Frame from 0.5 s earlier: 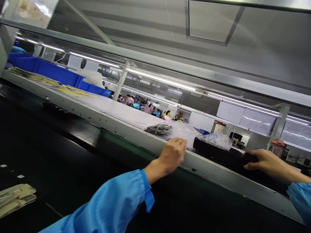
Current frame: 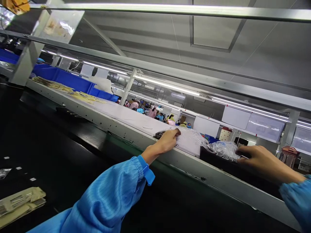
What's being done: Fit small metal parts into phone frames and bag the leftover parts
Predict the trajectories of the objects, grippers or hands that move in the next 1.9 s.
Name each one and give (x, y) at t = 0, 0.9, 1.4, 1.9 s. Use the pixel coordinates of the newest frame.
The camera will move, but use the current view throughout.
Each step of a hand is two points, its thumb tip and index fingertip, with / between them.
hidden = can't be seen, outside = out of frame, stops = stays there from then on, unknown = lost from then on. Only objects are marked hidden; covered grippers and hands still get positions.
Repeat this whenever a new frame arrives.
left hand: (182, 140)/(182, 136) (200, 159)/(195, 160) (198, 158)/(193, 157) (197, 159)/(192, 160)
right hand: (237, 158)/(233, 156) (223, 147)/(221, 150) (238, 154)/(234, 159) (243, 160)/(239, 164)

